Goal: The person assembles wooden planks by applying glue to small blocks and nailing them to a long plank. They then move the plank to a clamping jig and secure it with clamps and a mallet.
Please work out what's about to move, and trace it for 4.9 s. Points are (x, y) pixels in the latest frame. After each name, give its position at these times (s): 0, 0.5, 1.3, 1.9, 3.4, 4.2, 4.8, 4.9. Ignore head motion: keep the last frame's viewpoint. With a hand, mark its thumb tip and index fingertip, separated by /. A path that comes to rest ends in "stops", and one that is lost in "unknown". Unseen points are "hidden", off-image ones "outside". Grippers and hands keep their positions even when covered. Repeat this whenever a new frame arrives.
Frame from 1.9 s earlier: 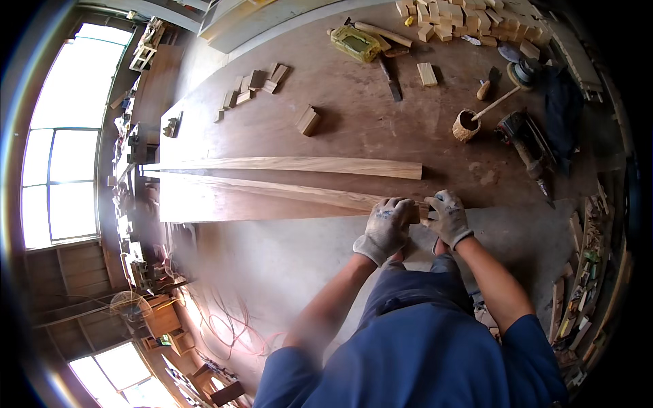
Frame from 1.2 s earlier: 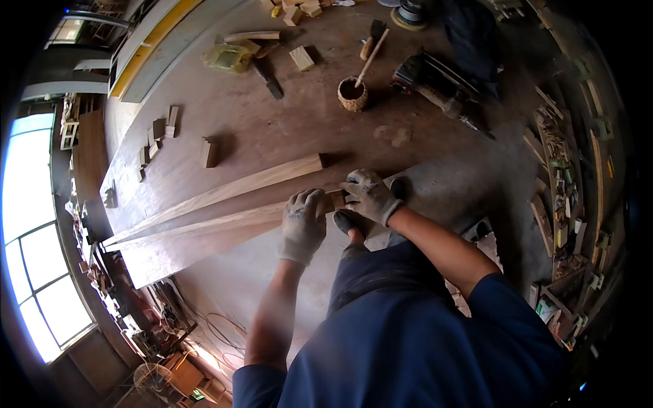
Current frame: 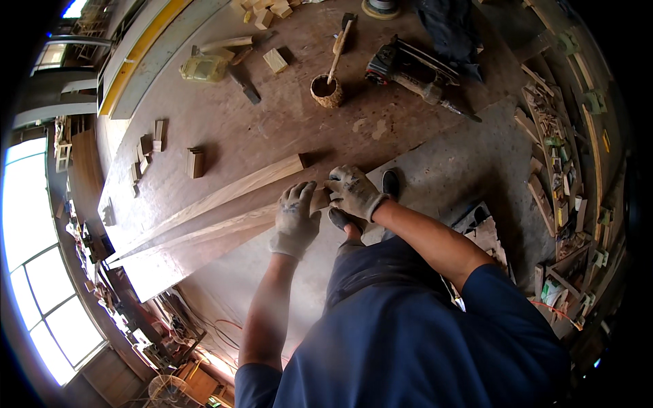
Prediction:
gray and red nail gun: (410, 72) (410, 72) (410, 72) (410, 72) (378, 193) stops
right hand: (332, 203)/(327, 185) (325, 209)/(329, 199) (325, 205)/(331, 202) (349, 165)/(354, 166) (376, 207)/(373, 196) (369, 203)/(372, 195) (369, 203)/(370, 192) (378, 208)/(370, 190)

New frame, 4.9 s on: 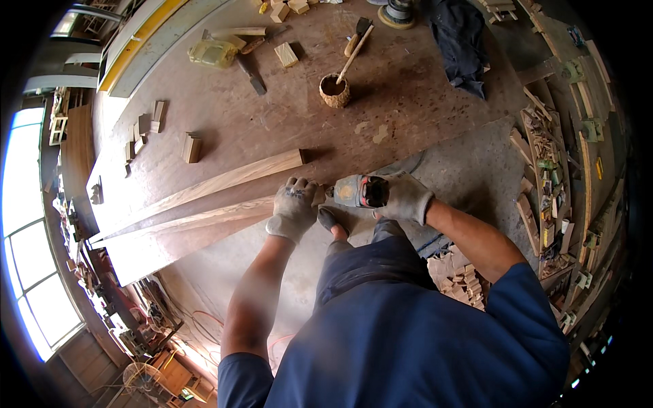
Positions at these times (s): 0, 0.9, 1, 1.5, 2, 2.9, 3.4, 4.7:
long wooden plank: (214, 215) (214, 215) (214, 215) (214, 215) (214, 215) (214, 215) (195, 219) (170, 231)
gray and red nail gun: (372, 192) (312, 175) (301, 174) (267, 182) (259, 186) (256, 192) (367, 162) (430, 101)
small wooden block: (318, 194) (300, 194) (301, 194) (306, 192) (316, 187) (310, 192) hidden hidden
left hand: (312, 202)/(315, 186) (338, 187)/(334, 178) (340, 189)/(336, 178) (341, 180)/(340, 174) (347, 173)/(341, 156) (345, 180)/(343, 170) (313, 189)/(314, 185) (288, 200)/(289, 192)
right hand: (372, 210)/(366, 192) (331, 183)/(324, 167) (323, 181)/(314, 165) (288, 189)/(287, 174) (275, 189)/(289, 177) (272, 194)/(286, 177) (373, 187)/(389, 168) (375, 157)/(376, 128)

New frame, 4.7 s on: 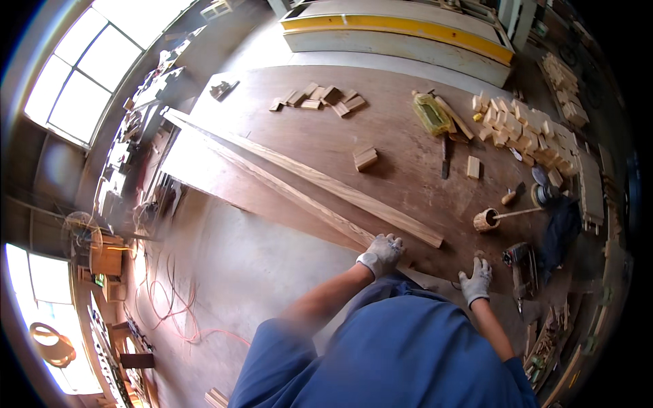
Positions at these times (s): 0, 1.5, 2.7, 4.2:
long wooden plank: (311, 175) (315, 189) (333, 202) (350, 208)
small wooden block: (364, 156) (373, 170) (428, 241) (478, 260)
left hand: (395, 257)/(398, 252) (364, 195)/(367, 187) (412, 250)/(412, 243) (457, 251)/(470, 258)
right hand: (462, 275)/(477, 258) (431, 270)/(440, 256) (430, 271)/(437, 259) (478, 248)/(472, 249)

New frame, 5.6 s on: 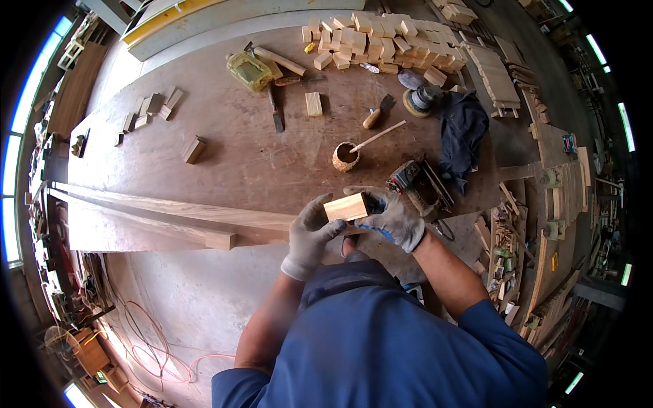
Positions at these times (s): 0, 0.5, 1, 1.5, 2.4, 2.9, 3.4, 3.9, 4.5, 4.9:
small wooden block: (346, 208) (348, 215) (346, 222) (343, 220) (323, 212) (321, 205) (296, 173) (214, 109) stops
small wooden block: (194, 149) (194, 149) (194, 149) (194, 149) (194, 149) (194, 149) (194, 149) (192, 149) (277, 165) (321, 196)
left hand: (342, 223)/(330, 196) (341, 225)/(337, 206) (341, 229)/(340, 211) (337, 226)/(338, 214) (305, 207)/(326, 203) (298, 205)/(314, 201) (210, 173)/(200, 171) (202, 164)/(199, 167) (274, 188)/(277, 182) (323, 205)/(321, 185)
right hand: (358, 224)/(348, 194) (351, 221)/(348, 207) (350, 230)/(347, 215) (345, 227)/(344, 213) (336, 224)/(326, 212) (333, 212)/(329, 200) (303, 170)/(305, 172) (257, 163)/(258, 160) (290, 181)/(291, 179) (341, 213)/(344, 194)

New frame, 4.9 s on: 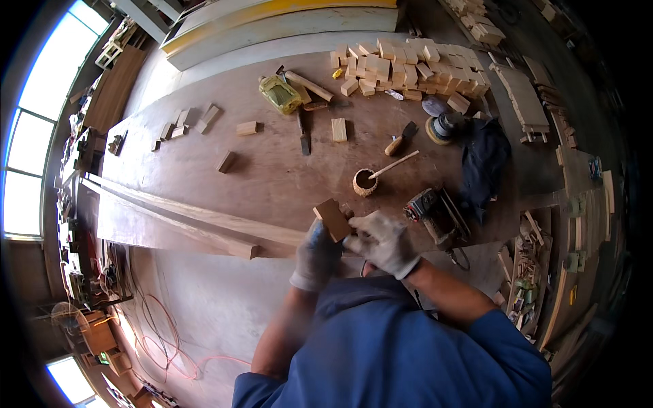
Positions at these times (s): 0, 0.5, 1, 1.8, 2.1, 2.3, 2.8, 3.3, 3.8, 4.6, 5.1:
small wooden block: (333, 219) (329, 225) (334, 214) (343, 202) (342, 201) (343, 199) (351, 199) (348, 201) (346, 196) (338, 198) (334, 196)
thin wooden glue stick: (394, 164) (390, 165) (397, 165) (403, 170) (404, 171) (407, 172) (402, 186) (403, 186) (398, 203) (399, 202) (395, 224)
left hand: (337, 227)/(339, 208) (323, 226)/(336, 215) (334, 222)/(341, 213) (341, 210)/(349, 202) (337, 206)/(347, 200) (339, 206)/(348, 200) (357, 213)/(358, 198) (352, 212)/(357, 198) (353, 210)/(355, 195) (345, 207)/(351, 194) (338, 204)/(344, 191)
right hand: (354, 235)/(358, 218) (383, 163)/(384, 165) (393, 160)/(391, 165) (405, 159)/(401, 168) (410, 159)/(405, 167) (413, 160)/(407, 168) (415, 174)/(407, 179) (414, 179)/(405, 181) (409, 195)/(399, 197) (405, 202)/(401, 198) (402, 230)/(395, 226)

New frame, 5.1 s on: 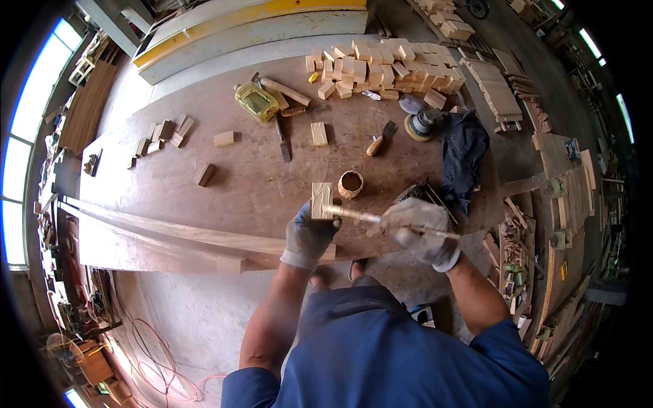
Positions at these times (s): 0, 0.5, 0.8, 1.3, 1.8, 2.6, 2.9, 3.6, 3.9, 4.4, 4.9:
small wooden block: (322, 201) (320, 199) (325, 198) (323, 197) (320, 198) (310, 211) (282, 251) (321, 252) stops
thin wooden glue stick: (393, 222) (389, 240) (388, 206) (388, 214) (396, 221) (398, 179) (378, 170) (377, 160) stops
left hand: (325, 209)/(330, 196) (320, 207)/(327, 195) (326, 207)/(331, 196) (323, 205)/(330, 194) (320, 206)/(327, 194) (294, 215)/(312, 204) (280, 254)/(282, 236) (312, 259)/(319, 243) (313, 257)/(324, 243) stops
right hand: (397, 228)/(389, 224) (395, 245)/(384, 241) (400, 203)/(389, 200) (396, 220)/(386, 215) (402, 224)/(394, 220) (393, 176)/(390, 176) (360, 170)/(365, 171) (367, 264)/(375, 235) (365, 268)/(371, 237) stops

